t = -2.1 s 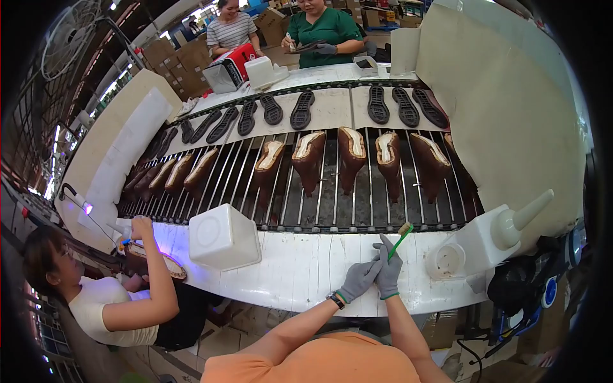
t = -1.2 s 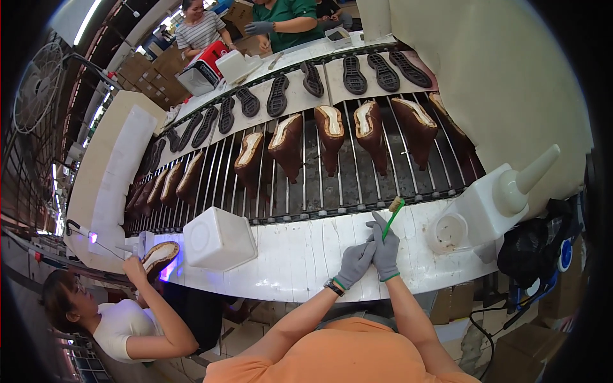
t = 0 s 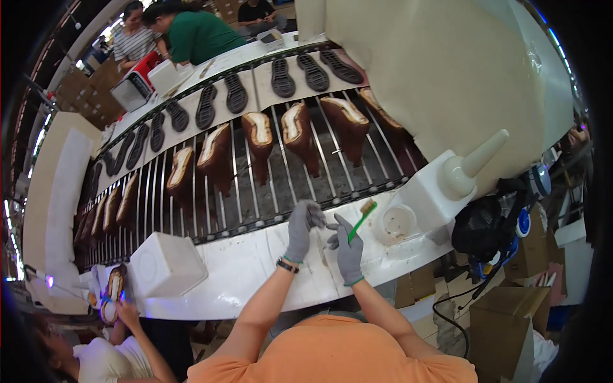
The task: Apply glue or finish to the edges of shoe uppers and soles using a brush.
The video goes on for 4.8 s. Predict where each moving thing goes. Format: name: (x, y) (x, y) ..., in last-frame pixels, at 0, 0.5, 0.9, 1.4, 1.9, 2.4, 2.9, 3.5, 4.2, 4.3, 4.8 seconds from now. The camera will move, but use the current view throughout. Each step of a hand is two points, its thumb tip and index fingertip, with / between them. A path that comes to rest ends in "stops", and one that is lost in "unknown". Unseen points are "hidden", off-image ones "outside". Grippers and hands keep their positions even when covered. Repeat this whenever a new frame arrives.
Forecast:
green toothbrush: (360, 221) (350, 261) (351, 254) (415, 239) (410, 241) (403, 235) (407, 235) (317, 294) (330, 239) (333, 222) (335, 220)
brown leather boot upper: (347, 126) (333, 134) (347, 140) (271, 249) (295, 291) (271, 290) (279, 291) (287, 292) stops
left hand: (302, 201)/(318, 206) (314, 111)/(321, 111) (325, 112)/(331, 112) (267, 251)/(254, 245) (271, 284)/(293, 271) (304, 296)/(282, 277) (309, 293)/(292, 270) (314, 288)/(288, 268) (322, 288)/(286, 279) (323, 289)/(286, 281) (331, 294)/(290, 291)
right hand: (341, 229)/(336, 218) (345, 262)/(342, 256) (348, 260)/(347, 250) (398, 253)/(397, 245) (415, 255)/(420, 245) (410, 246)/(416, 244) (413, 246)/(405, 241) (333, 302)/(328, 292) (343, 252)/(343, 244) (346, 234)/(347, 227) (347, 231)/(348, 224)

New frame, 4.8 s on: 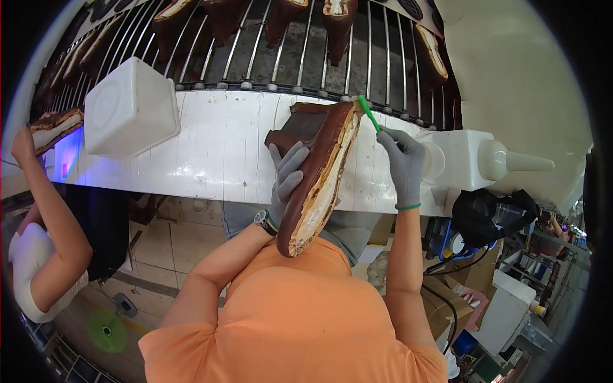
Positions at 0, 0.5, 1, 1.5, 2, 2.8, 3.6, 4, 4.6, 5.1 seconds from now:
green toothbrush: (371, 116) (341, 184) (344, 180) (309, 238) (351, 210) (389, 122) (382, 138) (424, 173) (425, 162) (382, 164)
brown leather boot upper: (317, 175) (318, 176) (316, 176) (311, 165) (325, 185) (358, 121) (352, 108) (319, 150) (324, 176) (342, 170)
left hand: (335, 196)/(301, 174) (329, 185)/(306, 167) (329, 178)/(308, 154) (326, 183)/(299, 133) (333, 206)/(344, 146) (326, 145)/(362, 128) (322, 125)/(355, 101) (303, 115)/(326, 125) (309, 132)/(330, 140) (332, 127)/(341, 124)
right hand: (381, 134)/(381, 127) (361, 202)/(357, 190) (367, 197)/(367, 184) (340, 241)/(336, 230) (372, 228)/(376, 210) (428, 136)/(431, 121) (419, 144)/(417, 132) (426, 191)/(430, 187) (425, 185)/(413, 181) (403, 182)/(402, 165)

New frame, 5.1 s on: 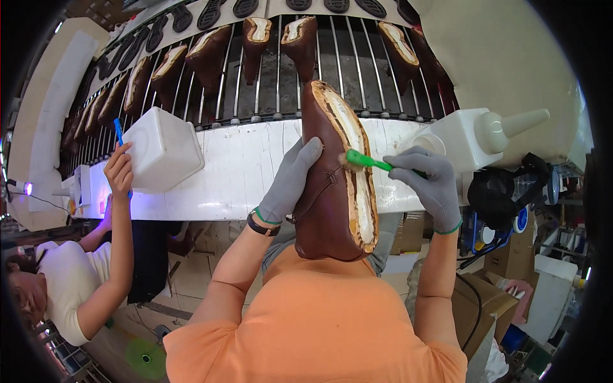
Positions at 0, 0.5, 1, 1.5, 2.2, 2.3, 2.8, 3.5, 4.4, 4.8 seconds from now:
green toothbrush: (369, 162) (355, 84) (365, 122) (367, 190) (427, 163) (426, 164) (348, 188) (340, 208) (336, 170) (323, 202)
brown leather boot upper: (335, 175) (334, 173) (333, 179) (327, 175) (312, 155) (311, 156) (305, 169) (299, 179) (296, 176) (288, 171)
left hand: (315, 139)/(330, 136) (335, 162)/(330, 137) (331, 165)/(333, 142) (320, 151)/(326, 134) (316, 213)/(307, 167) (316, 212)/(304, 165) (297, 221)/(282, 166) (298, 231)/(277, 174) (289, 225)/(273, 169) (276, 217)/(269, 160)
right hand: (393, 174)/(388, 159) (385, 102)/(380, 92) (393, 131)/(388, 120) (391, 192)/(384, 182) (435, 179)/(439, 175) (436, 179)/(439, 175) (370, 202)/(364, 193) (358, 203)/(353, 193) (356, 182)/(348, 171) (343, 191)/(331, 179)

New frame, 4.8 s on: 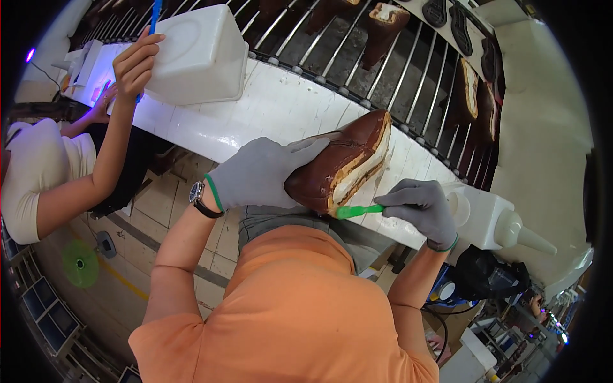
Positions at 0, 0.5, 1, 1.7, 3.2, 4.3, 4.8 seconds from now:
green toothbrush: (359, 211) (352, 140) (347, 117) (343, 109) (336, 98) (346, 135) (323, 81)
brown leather boot upper: (345, 163) (325, 148) (309, 144) (301, 130) (303, 125) (315, 139) (318, 118)
left hand: (307, 203)/(329, 138) (293, 176)/(324, 122) (292, 169)/(314, 129) (293, 150)/(295, 129) (291, 147)/(295, 125) (295, 162)/(307, 134) (296, 133)/(293, 109)
right hand: (384, 211)/(379, 194) (378, 153)/(371, 139) (377, 132)/(369, 120) (370, 109)/(361, 99) (372, 93)/(366, 82) (383, 138)/(378, 129) (366, 91)/(362, 84)

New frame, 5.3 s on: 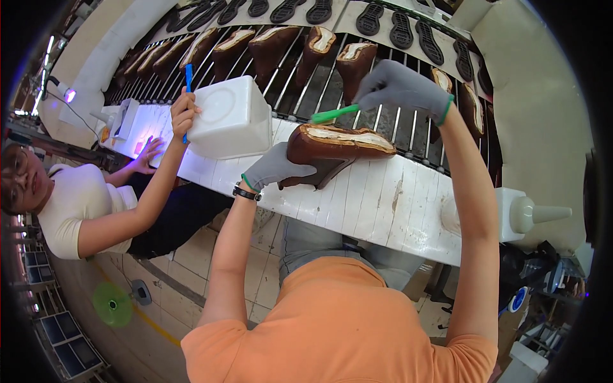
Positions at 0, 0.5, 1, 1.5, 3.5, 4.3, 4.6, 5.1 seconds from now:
green toothbrush: (335, 114) (420, 137) (458, 250) (451, 248) (415, 221) (459, 228) (459, 222) (463, 224)
brown leather boot upper: (333, 150) (332, 160) (389, 70) (417, 83) (374, 79) stops
brown leather boot upper: (471, 113) (471, 113) (471, 113) (471, 113) (429, 94) (363, 172) (356, 178) (351, 190)
left hand: (313, 169)/(306, 162) (311, 179)/(309, 164) (389, 100)/(375, 89) (417, 115)/(397, 76) (431, 66)/(435, 63) (366, 146)/(347, 140) (357, 166)/(344, 162) (355, 202)/(348, 177)
right hand: (365, 110)/(363, 106) (447, 147)/(445, 144) (459, 256)/(453, 248) (448, 252)/(438, 248) (420, 234)/(407, 229) (455, 245)/(460, 239) (459, 237)/(464, 235) (460, 236)/(453, 231)

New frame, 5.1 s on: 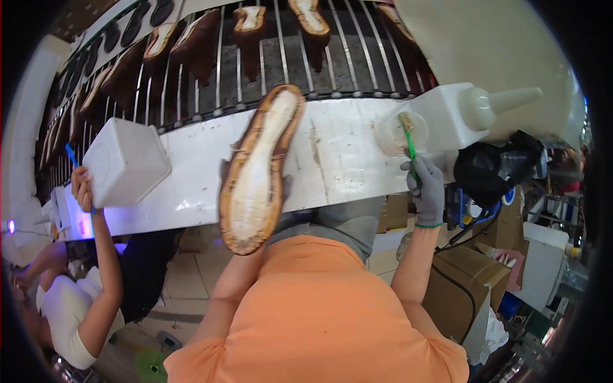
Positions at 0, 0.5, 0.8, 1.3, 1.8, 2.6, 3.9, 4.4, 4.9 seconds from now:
green toothbrush: (410, 144) (310, 202) (328, 143) (331, 164) (332, 166) (336, 134) (322, 238) (353, 186) (359, 155)
brown leather boot upper: (260, 170) (293, 174) (293, 173) (299, 173) (302, 173) (301, 172) (302, 179) (301, 202) (305, 174)
left hand: (278, 175)/(257, 154) (298, 168)/(276, 148) (303, 176)/(277, 165) (308, 180)/(282, 175) (307, 179)/(287, 169) (312, 177)/(287, 165) (313, 171)/(292, 148) (316, 214)/(317, 158) (304, 211)/(308, 146)
right hand: (412, 158)/(401, 155) (335, 209)/(330, 192) (345, 161)/(343, 148) (352, 163)/(348, 156) (356, 167)/(351, 163) (356, 156)/(352, 147) (354, 220)/(345, 210) (377, 214)/(371, 200) (389, 182)/(386, 166)

